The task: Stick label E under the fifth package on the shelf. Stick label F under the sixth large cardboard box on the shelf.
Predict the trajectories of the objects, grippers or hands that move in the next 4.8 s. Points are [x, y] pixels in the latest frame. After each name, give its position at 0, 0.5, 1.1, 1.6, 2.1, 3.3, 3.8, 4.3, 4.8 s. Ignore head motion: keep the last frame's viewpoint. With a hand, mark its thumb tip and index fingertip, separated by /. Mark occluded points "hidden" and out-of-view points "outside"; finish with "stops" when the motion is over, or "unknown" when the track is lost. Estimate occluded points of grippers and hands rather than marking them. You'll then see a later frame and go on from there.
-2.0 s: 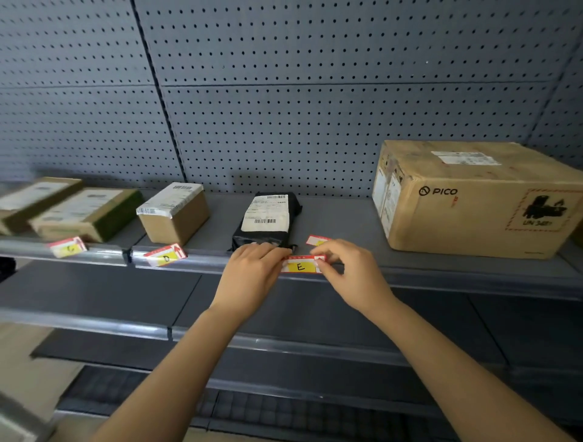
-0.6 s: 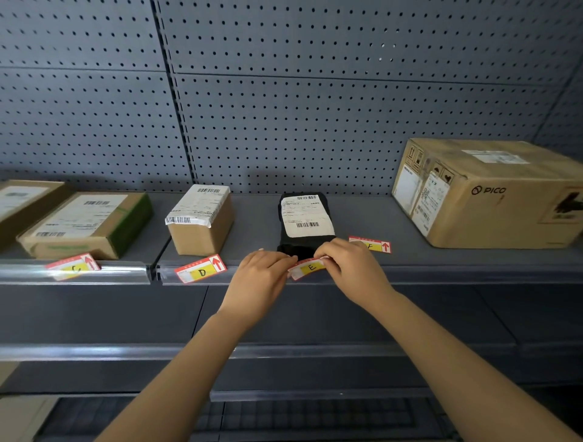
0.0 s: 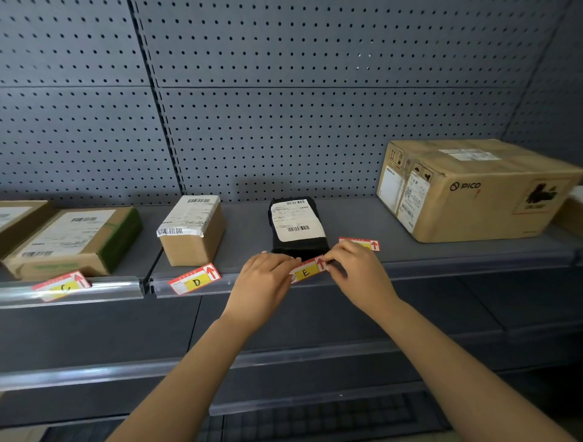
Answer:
red and yellow label F: [360, 244] [360, 244] [360, 244] [364, 243] [365, 242] [529, 246] [526, 247] [522, 245] [520, 246]
left hand: [289, 277]/[298, 260] [347, 270]/[351, 256] [360, 245]/[360, 231] [358, 247]/[356, 236] [360, 249]/[359, 234] [515, 255]/[514, 240] [500, 262]/[508, 244] stops
right hand: [327, 266]/[323, 260] [387, 272]/[384, 263] [390, 238]/[387, 228] [370, 246]/[371, 236] [379, 238]/[375, 232] [546, 237]/[537, 234] [545, 236]/[533, 237] [538, 230]/[527, 232] [536, 233]/[526, 233]

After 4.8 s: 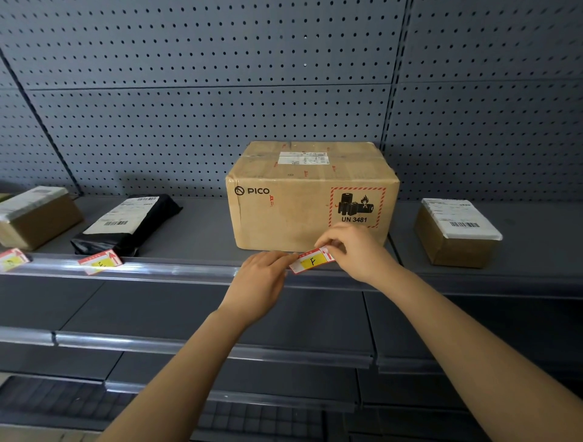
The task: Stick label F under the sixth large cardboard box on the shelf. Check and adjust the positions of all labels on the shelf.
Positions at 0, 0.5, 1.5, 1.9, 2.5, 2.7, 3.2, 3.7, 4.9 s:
red and yellow label F: [311, 260] [309, 269] [309, 275] [303, 279] [303, 279] [303, 279] hidden hidden hidden
left hand: [286, 273]/[296, 254] [287, 279]/[298, 262] [288, 285]/[294, 263] [242, 304]/[248, 281] [1, 375]/[12, 328] outside outside outside outside
right hand: [327, 247]/[316, 246] [323, 254]/[312, 255] [321, 267]/[312, 261] [273, 295]/[269, 285] [23, 379]/[34, 319] outside outside outside outside

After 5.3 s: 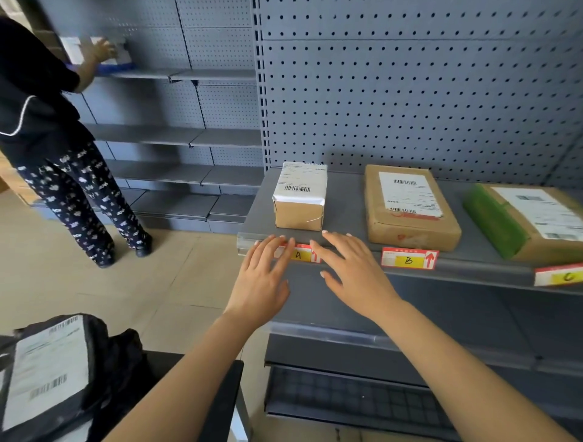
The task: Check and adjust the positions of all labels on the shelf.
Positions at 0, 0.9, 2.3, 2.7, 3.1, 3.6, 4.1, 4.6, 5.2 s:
red and yellow label B: [409, 259] [404, 259] [399, 262] [400, 264] [400, 265] [403, 265] [396, 266] stops
left hand: [283, 281]/[290, 241] [365, 270]/[370, 234] [387, 296]/[395, 252] [380, 291]/[393, 250] [377, 292]/[392, 252] [383, 294]/[400, 250] [464, 306]/[473, 260] [555, 308]/[570, 270] [537, 311]/[556, 271]
right hand: [325, 269]/[314, 239] [407, 269]/[402, 239] [433, 295]/[424, 259] [434, 290]/[423, 254] [434, 294]/[420, 257] [445, 290]/[428, 255] [531, 301]/[524, 261] outside outside

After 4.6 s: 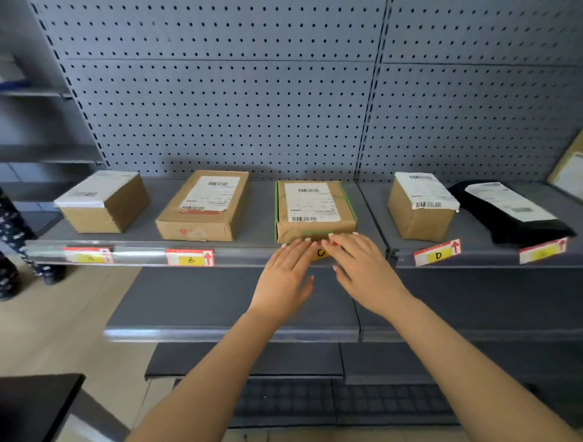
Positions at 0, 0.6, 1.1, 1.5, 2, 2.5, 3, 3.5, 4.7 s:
red and yellow label D: [437, 252] [437, 252] [437, 252] [437, 252] [437, 252] [433, 253] [433, 254] [432, 256] [416, 260]
left hand: [307, 280]/[313, 246] [301, 285]/[310, 248] [293, 280]/[310, 250] [298, 280]/[313, 244] [401, 285]/[415, 248] [424, 280]/[432, 244] [420, 280]/[433, 247] [418, 280]/[433, 249] [493, 273]/[506, 240]
right hand: [339, 267]/[327, 242] [344, 270]/[332, 245] [343, 272]/[332, 249] [357, 262]/[348, 236] [455, 274]/[445, 248] [461, 266]/[450, 240] [463, 266]/[452, 242] [465, 273]/[454, 249] [534, 271]/[525, 241]

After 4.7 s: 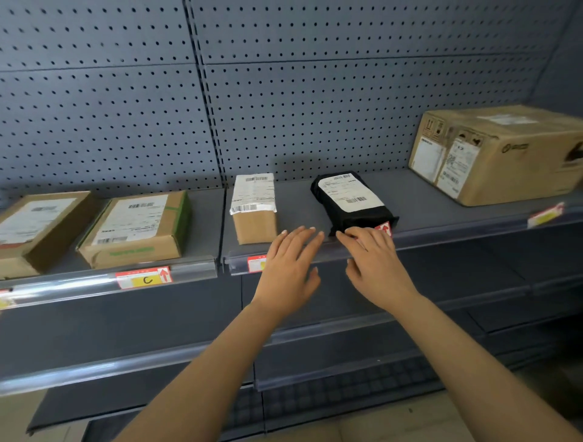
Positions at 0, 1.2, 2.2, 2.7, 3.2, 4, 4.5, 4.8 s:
red and yellow label E: [375, 232] [371, 246] stops
red and yellow label F: [545, 216] [545, 216] [545, 216] [545, 216] [545, 217] [525, 222] stops
left hand: [312, 269]/[319, 234] [357, 273]/[366, 238] [460, 259]/[467, 231] outside [559, 233]/[561, 207] [543, 239]/[547, 210] [534, 242]/[541, 212] [530, 246]/[541, 213]
right hand: [352, 261]/[341, 233] [401, 256]/[388, 236] [500, 260]/[495, 233] outside outside [572, 227]/[559, 206] [572, 230]/[560, 210] [571, 232]/[559, 212]

